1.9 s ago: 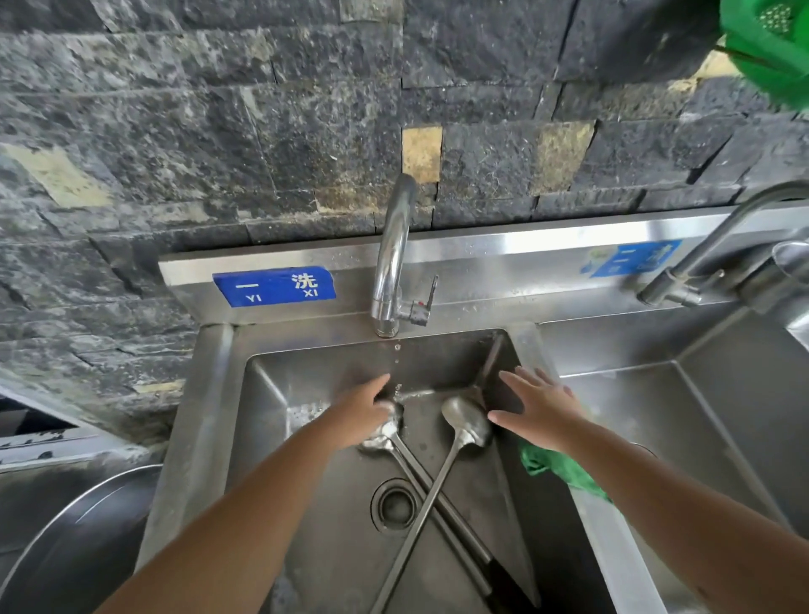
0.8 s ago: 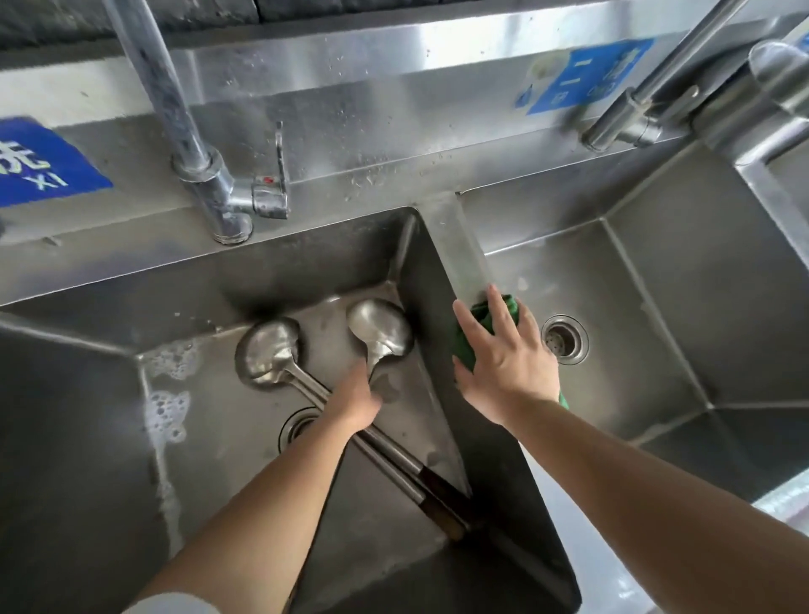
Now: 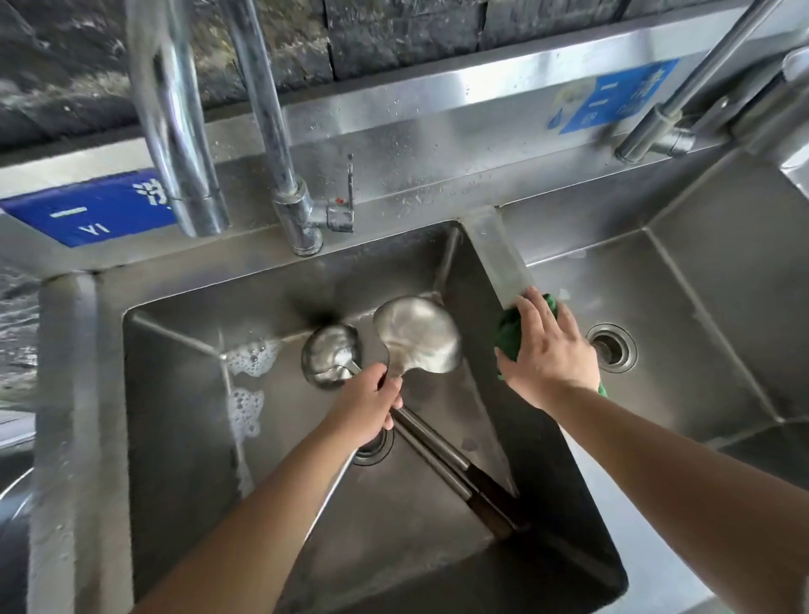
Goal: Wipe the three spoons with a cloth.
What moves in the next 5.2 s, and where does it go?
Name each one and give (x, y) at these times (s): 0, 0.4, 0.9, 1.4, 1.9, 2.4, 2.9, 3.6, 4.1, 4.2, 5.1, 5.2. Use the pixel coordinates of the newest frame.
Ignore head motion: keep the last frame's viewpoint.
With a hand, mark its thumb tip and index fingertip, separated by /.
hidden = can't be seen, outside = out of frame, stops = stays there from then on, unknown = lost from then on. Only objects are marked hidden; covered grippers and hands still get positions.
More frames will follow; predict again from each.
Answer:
large all-steel ladle: (386, 386) (393, 434) hidden hidden hidden hidden hidden hidden hidden hidden hidden hidden
green cloth: (521, 332) (504, 336) (672, 144) hidden hidden hidden hidden hidden hidden hidden (702, 49) (703, 90)
left hand: (396, 377)/(392, 395) (408, 411)/(387, 435) (616, 512)/(584, 572) unknown
right hand: (499, 350)/(517, 303) (521, 349)/(524, 331) unknown

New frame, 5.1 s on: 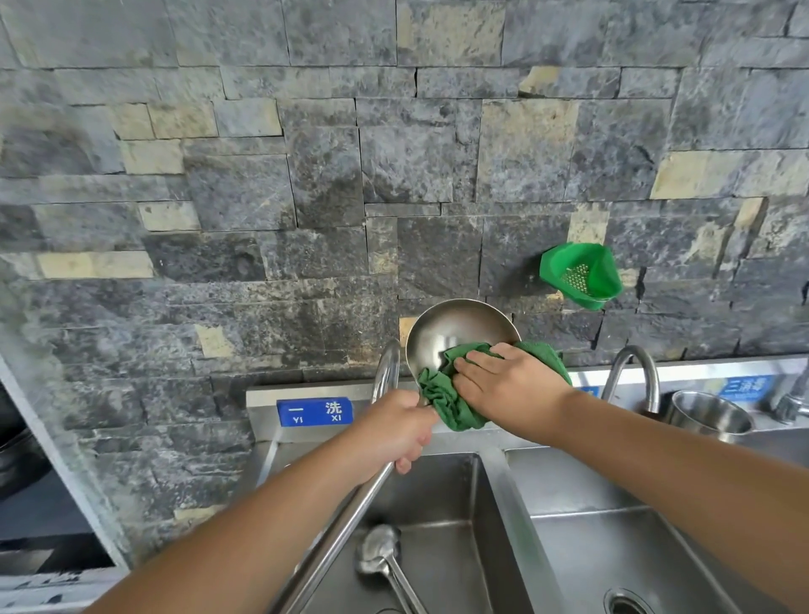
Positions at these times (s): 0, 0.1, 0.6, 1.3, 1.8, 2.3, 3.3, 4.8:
large all-steel ladle: (398, 437) (397, 442) (327, 440) (389, 546) (494, 571) outside outside outside
green cloth: (468, 384) (466, 388) (503, 538) (526, 579) (518, 560) stops
left hand: (433, 413)/(428, 421) (429, 417)/(425, 423) (365, 380)/(359, 389) (430, 503)/(424, 514) (536, 509)/(544, 513) (617, 586)/(623, 576) outside outside
right hand: (488, 390)/(470, 378) (484, 387)/(473, 390) (523, 532)/(498, 500) outside/(505, 561) (515, 567)/(507, 583) (607, 594)/(602, 594) outside (495, 549)/(501, 515)

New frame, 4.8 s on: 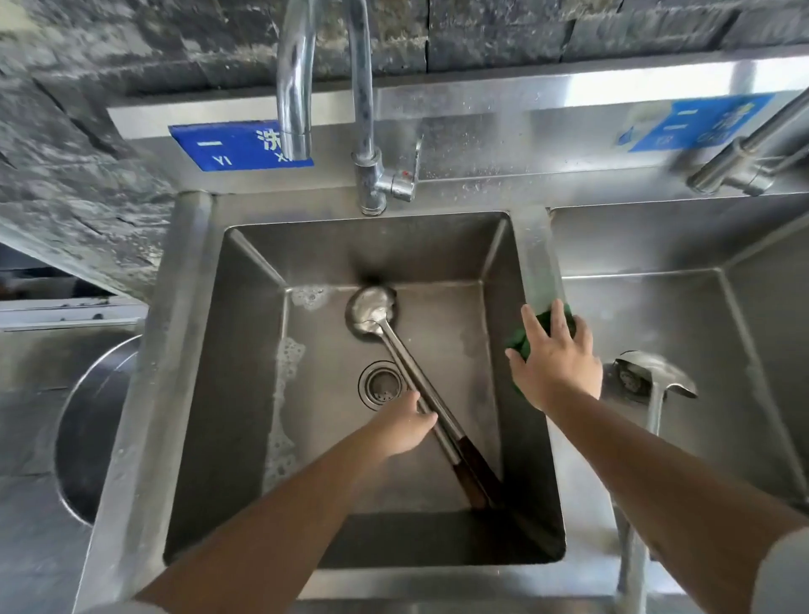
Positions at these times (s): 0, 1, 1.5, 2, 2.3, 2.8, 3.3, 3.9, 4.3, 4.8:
ladle with dark wooden handle: (423, 384) (421, 375) (358, 389) (347, 421) (363, 402) (278, 428) hidden hidden (112, 440) (283, 479)
green cloth: (537, 335) (537, 335) (529, 323) (547, 341) (553, 280) (387, 71) outside (438, 58) (740, 47) outside
left hand: (433, 410)/(418, 399) (406, 344)/(408, 340) (366, 327)/(374, 326) (381, 359)/(379, 380) (398, 372)/(399, 389) (323, 428)/(313, 386) unknown
right hand: (511, 349)/(528, 307) (509, 326)/(526, 289) (508, 322)/(534, 294) (550, 352)/(548, 329) (541, 320)/(609, 259) unknown

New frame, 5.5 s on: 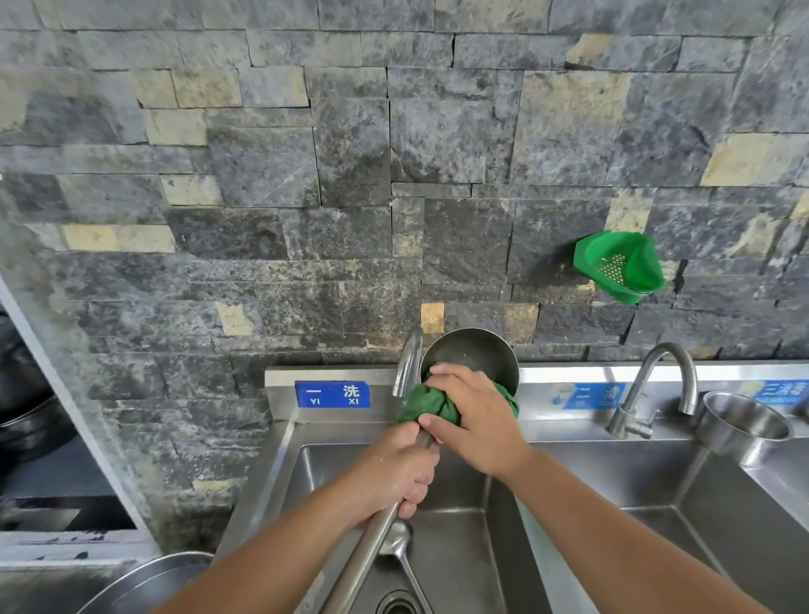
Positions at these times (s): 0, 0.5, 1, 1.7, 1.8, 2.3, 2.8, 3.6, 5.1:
ladle with dark wooden handle: (415, 462) (403, 474) (368, 532) (413, 599) (426, 590) (565, 604) outside outside (634, 565)
green cloth: (442, 403) (470, 439) (532, 532) (533, 565) (530, 553) stops
left hand: (436, 454)/(436, 451) (434, 457)/(440, 451) (436, 483)/(433, 483) (470, 554)/(470, 555) (481, 550)/(482, 552) (628, 553)/(644, 548) outside outside (484, 600)/(456, 573)
right hand: (422, 417)/(422, 384) (467, 452)/(459, 432) (529, 546)/(532, 519) (520, 607)/(521, 530) (526, 609)/(534, 527) (594, 594)/(590, 602) (685, 610)/(682, 604) outside (519, 572)/(529, 524)

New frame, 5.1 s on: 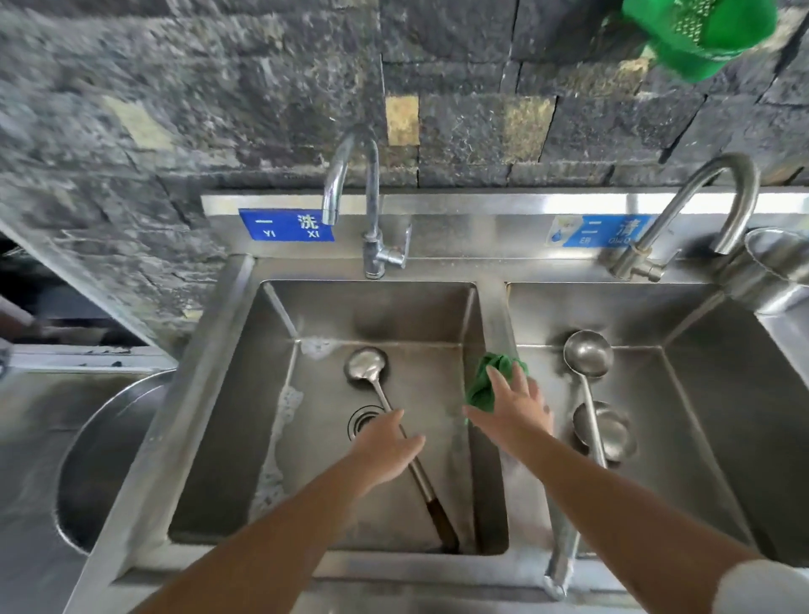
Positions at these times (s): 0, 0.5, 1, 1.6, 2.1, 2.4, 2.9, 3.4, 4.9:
ladle with light brown wooden handle: (404, 443) (404, 443) (400, 435) (378, 439) (333, 400) (334, 390) (358, 346) (310, 260) (245, 256)
green cloth: (493, 382) (493, 382) (493, 382) (493, 382) (494, 366) (495, 393) (437, 241) (346, 118) (337, 23)
left hand: (421, 434)/(402, 407) (381, 422)/(371, 423) (405, 411)/(392, 404) (376, 389)/(381, 391) (364, 347)/(368, 355) (356, 359)/(358, 372) (377, 322)/(373, 345) (322, 259)/(315, 281) (306, 188)/(311, 213)
right hand: (465, 410)/(488, 366) (451, 388)/(482, 346) (458, 383)/(479, 346) (468, 386)/(483, 355) (462, 379)/(484, 349) (476, 393)/(470, 372) (374, 278)/(398, 236) (292, 137)/(310, 77) (302, 60)/outside

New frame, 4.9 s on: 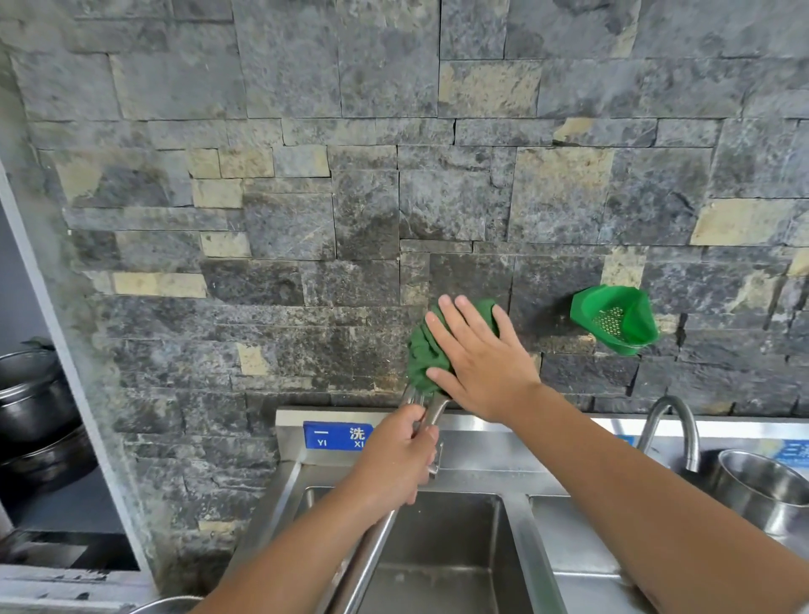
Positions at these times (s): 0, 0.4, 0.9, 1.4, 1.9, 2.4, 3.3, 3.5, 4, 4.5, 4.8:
ladle with light brown wooden handle: (404, 462) (395, 464) (375, 461) (406, 563) outside outside outside outside outside outside outside
green cloth: (442, 348) (445, 355) (455, 434) (560, 583) outside outside stops
left hand: (434, 426)/(434, 439) (424, 428)/(429, 429) (405, 415)/(410, 413) (433, 535)/(436, 521) outside/(466, 602) outside/(556, 604) outside outside outside outside outside
right hand: (432, 367)/(437, 319) (410, 402)/(425, 335) (476, 467)/(465, 444) outside/(547, 577) outside outside outside outside outside outside outside

